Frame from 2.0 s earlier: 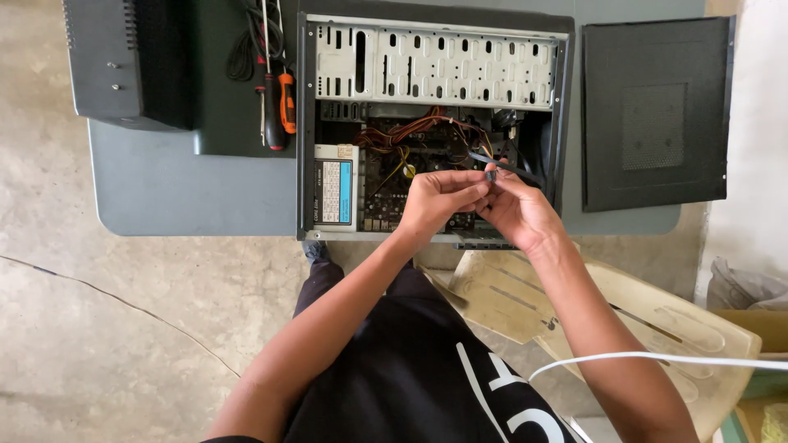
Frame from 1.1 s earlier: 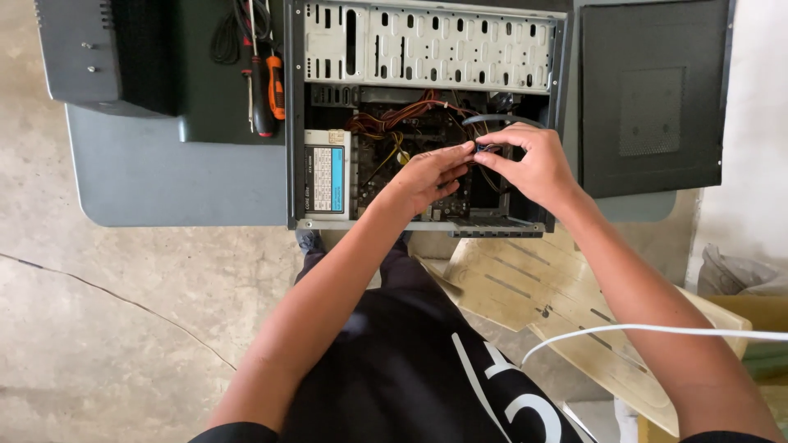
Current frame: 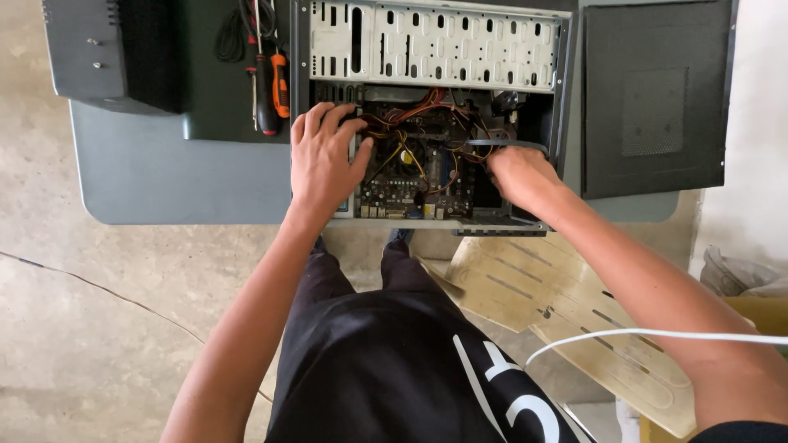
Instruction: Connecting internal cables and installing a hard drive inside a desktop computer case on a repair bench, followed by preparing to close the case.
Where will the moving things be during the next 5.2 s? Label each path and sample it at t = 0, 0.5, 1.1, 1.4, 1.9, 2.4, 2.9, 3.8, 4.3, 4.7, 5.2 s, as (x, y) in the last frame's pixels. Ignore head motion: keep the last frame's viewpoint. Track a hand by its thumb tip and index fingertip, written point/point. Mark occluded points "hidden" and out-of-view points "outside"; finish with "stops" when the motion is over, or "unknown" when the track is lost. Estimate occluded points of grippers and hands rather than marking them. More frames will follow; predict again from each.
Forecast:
flat gray SATA cable: (507, 144) (505, 169) (502, 167) (497, 169) (494, 170) (496, 176) (498, 156) (503, 176) (501, 163) (525, 158) (492, 145)
left hand: (369, 139)/(361, 127) (364, 136)/(357, 129) (364, 137)/(358, 130) (363, 137)/(358, 131) (364, 137)/(357, 131) (362, 136)/(356, 130) (364, 139)/(357, 132) (363, 137)/(359, 131) (442, 170)/(448, 152) (475, 169)/(478, 157) (474, 159)/(473, 162)
right hand: (499, 181)/(507, 183) (490, 191)/(500, 198) (477, 208)/(482, 204) (478, 212)/(486, 205) (474, 212)/(482, 207) (472, 209)/(481, 204) (508, 197)/(501, 187) (483, 185)/(484, 177) (482, 171)/(469, 166) (486, 169)/(480, 175) (478, 167)/(479, 152)

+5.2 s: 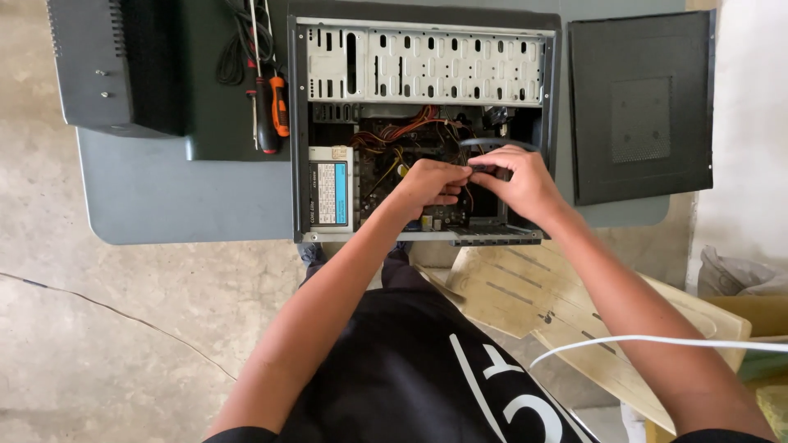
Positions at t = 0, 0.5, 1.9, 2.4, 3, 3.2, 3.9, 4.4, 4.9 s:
multicolored power cable bundle: (443, 124) (441, 127) (441, 128) (443, 127) (441, 126) (441, 126) (441, 127) (432, 127) (423, 132)
left hand: (466, 169)/(467, 172) (357, 115)/(354, 106) (331, 133)/(332, 106) (326, 128)/(329, 104) (326, 126)/(327, 105) (324, 127)/(328, 105) (330, 132)/(330, 117) (415, 163)/(404, 110) (414, 202)/(405, 196)
right hand: (470, 177)/(471, 162) (489, 185)/(501, 191) (472, 183)/(481, 181) (479, 180)/(483, 182) (478, 177)/(481, 185) (476, 182)/(486, 192) (476, 180)/(482, 190) (496, 121)/(451, 150) (435, 166)/(430, 155)

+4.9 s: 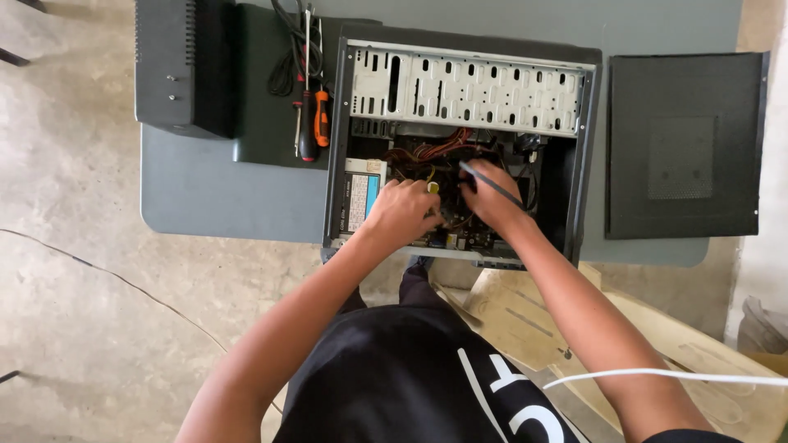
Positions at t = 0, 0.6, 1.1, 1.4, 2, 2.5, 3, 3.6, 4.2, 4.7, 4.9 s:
flat gray SATA cable: (496, 187) (496, 187) (496, 187) (496, 187) (496, 187) (496, 187) (496, 187) (544, 190) (504, 210) (543, 205) (532, 208)
multicolored power cable bundle: (456, 153) (443, 174) (449, 189) (455, 214) (456, 230) (461, 155) (451, 167) (470, 187) (488, 162) (471, 170) (476, 170)
left hand: (440, 219)/(432, 212) (400, 146)/(401, 140) (412, 168)/(412, 163) (429, 218)/(424, 215) (438, 235)/(428, 229) (425, 158)/(416, 156) (416, 168)/(416, 168) (460, 209)/(466, 199) (475, 149)/(475, 147) (451, 167)/(452, 162) (459, 167)/(462, 160)
right hand: (464, 186)/(460, 175) (495, 179)/(496, 167) (504, 176)/(502, 168) (496, 193)/(496, 185) (479, 203)/(480, 188) (490, 190)/(499, 204) (467, 227)/(464, 215) (510, 199)/(506, 193) (468, 226)/(467, 223) (520, 201)/(510, 205) (509, 202)/(498, 205)

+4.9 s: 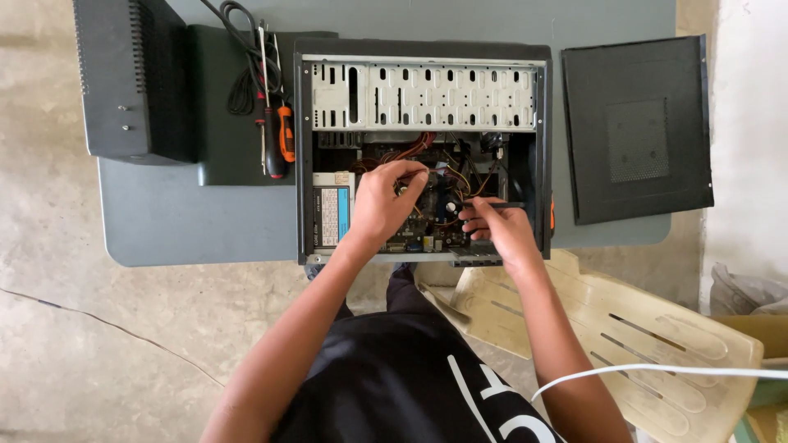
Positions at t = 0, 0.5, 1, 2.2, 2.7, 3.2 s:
black case side panel: (638, 129) (638, 129) (638, 129) (647, 152) (698, 151) outside
multicolored power cable bundle: (441, 174) (447, 215) (434, 189) (426, 176) stops
left hand: (423, 172)/(426, 165) (426, 228)/(427, 225) (417, 225)/(414, 206) (323, 193)/(297, 178) stops
right hand: (477, 201)/(467, 205) (473, 218)/(471, 226) (576, 194)/(573, 196) (628, 254)/(641, 243) (707, 204)/(688, 214) outside

